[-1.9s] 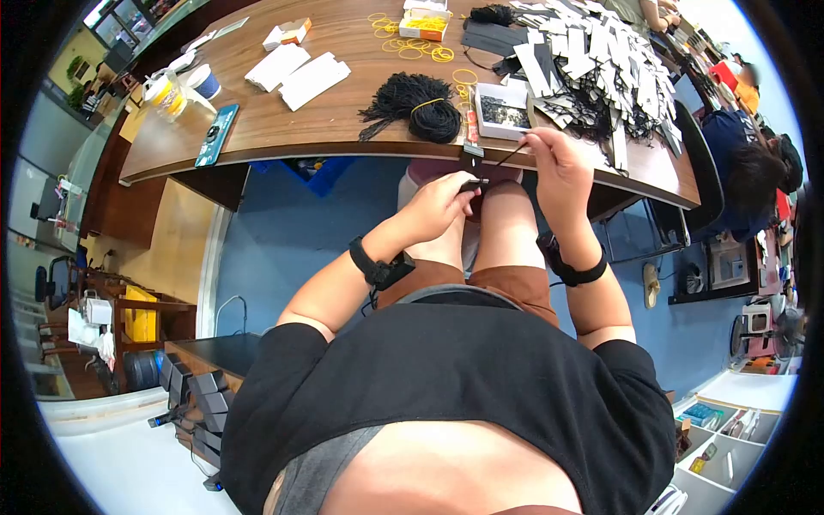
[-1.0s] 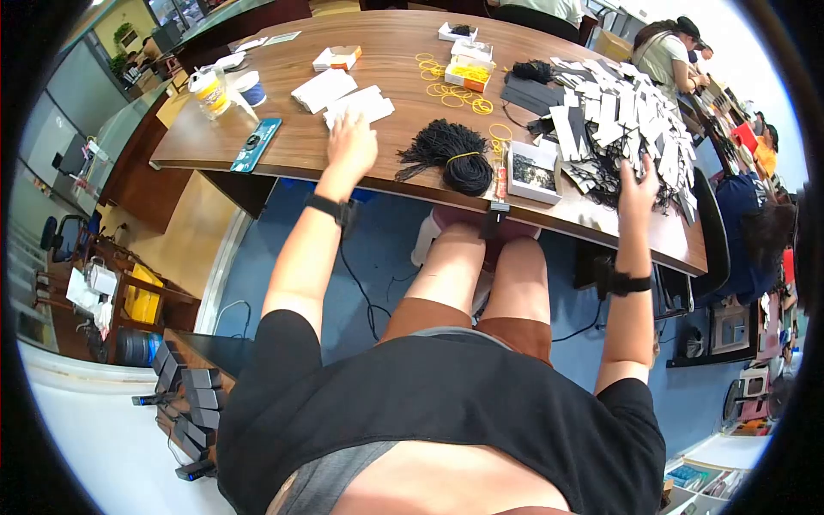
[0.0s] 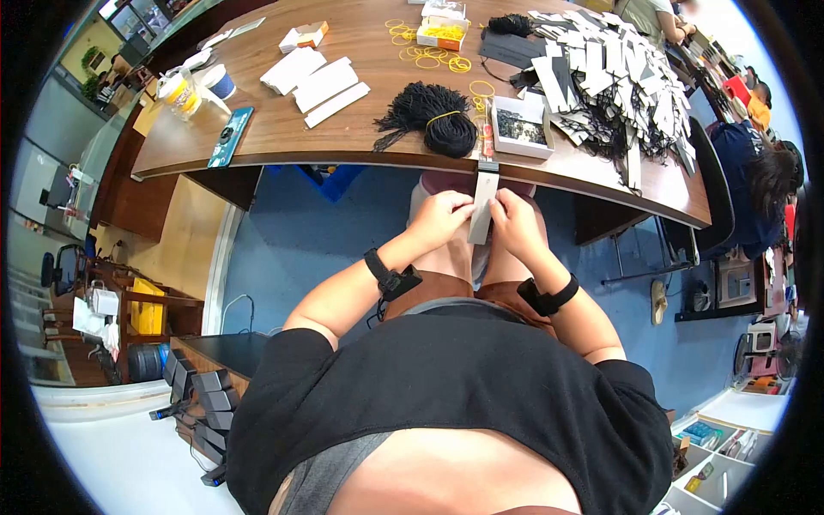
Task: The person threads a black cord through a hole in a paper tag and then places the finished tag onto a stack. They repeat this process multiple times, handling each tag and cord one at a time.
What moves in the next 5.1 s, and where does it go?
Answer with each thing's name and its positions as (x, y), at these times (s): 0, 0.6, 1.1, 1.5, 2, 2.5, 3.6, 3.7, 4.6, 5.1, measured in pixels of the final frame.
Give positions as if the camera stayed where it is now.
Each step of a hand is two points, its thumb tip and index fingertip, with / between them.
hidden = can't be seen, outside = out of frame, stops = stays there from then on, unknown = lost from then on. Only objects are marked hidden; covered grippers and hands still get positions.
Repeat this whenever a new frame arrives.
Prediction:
white and black paper tag: (483, 207) (476, 189) (482, 183) stops
black cord: hidden hidden hidden hidden (480, 161) (507, 171) hidden hidden (475, 165) (481, 170)
left hand: (471, 208)/(472, 204) (464, 189)/(458, 188) (448, 178)/(452, 189) (441, 143)/(469, 157) (486, 161)/(491, 180) (509, 183)/(516, 203) (494, 176)/(499, 186) (489, 173)/(492, 181) (479, 173)/(481, 175) (477, 179)/(479, 177)
right hand: (492, 199)/(496, 202) (461, 140)/(464, 138) (462, 140)/(462, 136) (471, 174)/(471, 172) (505, 167)/(495, 165) (520, 158)/(506, 158) (498, 171)/(490, 169) (493, 167)/(483, 168) (530, 109)/(532, 111) (507, 165)/(501, 172)

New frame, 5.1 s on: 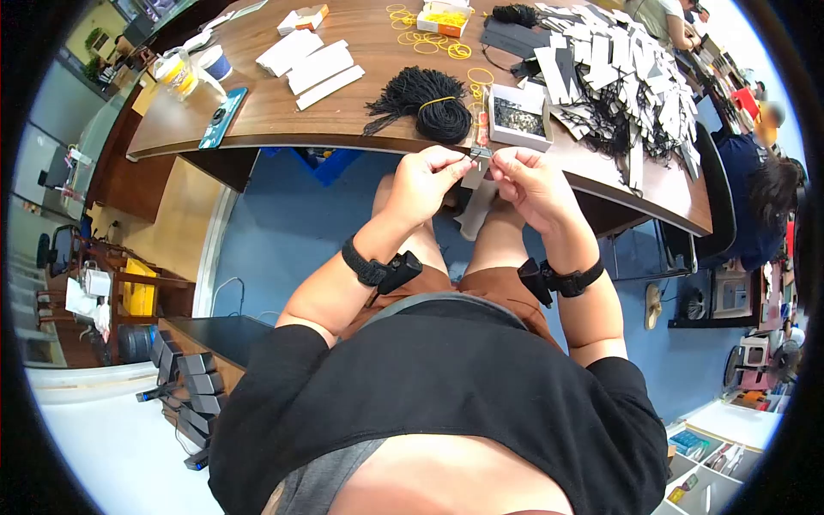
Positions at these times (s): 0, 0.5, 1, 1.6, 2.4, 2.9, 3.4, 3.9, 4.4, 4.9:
black cord: (472, 158) (478, 164) (479, 168) (480, 171) (477, 179) (480, 179) (481, 173) (483, 184) stops
left hand: (468, 167)/(470, 165) (474, 171)/(477, 166) (472, 171)/(472, 171) (473, 181)/(476, 187) (470, 184)/(472, 193) (472, 187)/(469, 186) (464, 170)/(454, 172) (480, 193)/(482, 192) stops
right hand: (499, 154)/(493, 161) (494, 160)/(490, 170) (486, 172)/(488, 163) (495, 173)/(489, 146) (490, 189)/(479, 165) (487, 180)/(483, 184) (501, 182)/(504, 177) (492, 192)/(494, 183) (495, 191)/(490, 195) (493, 189)/(491, 204)

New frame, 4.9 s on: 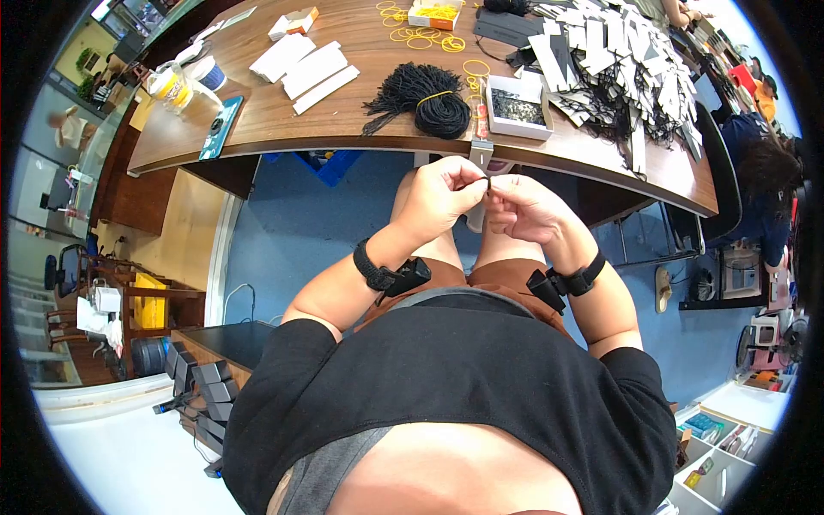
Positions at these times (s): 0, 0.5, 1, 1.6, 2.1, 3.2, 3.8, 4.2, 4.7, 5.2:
white and black paper tag: (479, 158) (479, 158) (479, 158) (479, 158) (479, 158) (479, 158) (479, 158) (473, 160) (472, 168) (472, 189)
left hand: (484, 188)/(485, 181) (478, 174)/(481, 177) (479, 177)/(485, 178) (481, 175)/(483, 172) (473, 169)/(474, 168) (479, 179)/(486, 163) (469, 174)/(471, 171) (478, 177)/(480, 177) (479, 179)/(481, 181) (471, 192)/(474, 197)
right hand: (496, 182)/(494, 197) (493, 178)/(493, 174) (497, 180)/(500, 172) (522, 170)/(512, 163) (513, 179)/(514, 163) (479, 183)/(480, 185) (489, 177)/(489, 183) (497, 165)/(496, 151) (490, 164)/(489, 153) (486, 177)/(490, 171)

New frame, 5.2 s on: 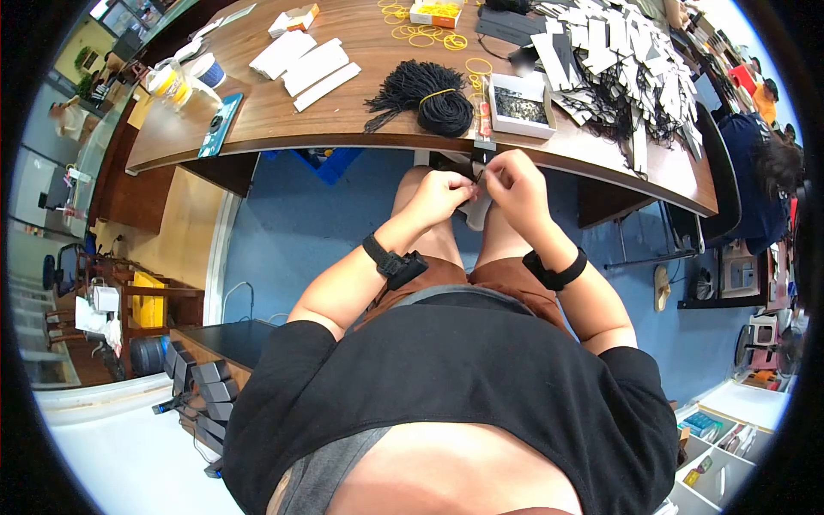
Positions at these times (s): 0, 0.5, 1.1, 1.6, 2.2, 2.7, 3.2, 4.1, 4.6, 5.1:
white and black paper tag: (478, 188) (478, 197) (468, 191) (476, 196) (481, 228) (571, 80) stops
white and black paper tag: (327, 85) (327, 85) (327, 85) (327, 85) (327, 85) (333, 87) (427, 121) (484, 185) (477, 173) (476, 173)
left hand: (473, 191)/(477, 195) (467, 197)/(467, 200) (458, 169)/(464, 173) (480, 208)/(490, 179) (478, 231)/(487, 216) (322, 99)/(316, 97) (413, 137)/(403, 125) (473, 176)/(479, 176) (472, 159)/(466, 163) (447, 151)/(454, 157)
right hand: (490, 176)/(494, 169) (501, 164)/(495, 166) (476, 200)/(467, 160) (485, 178)/(474, 179) (497, 222)/(499, 218) (578, 118)/(587, 101) (488, 165)/(487, 119) (487, 195)/(474, 199) (480, 197)/(502, 210) (462, 125)/(464, 124)

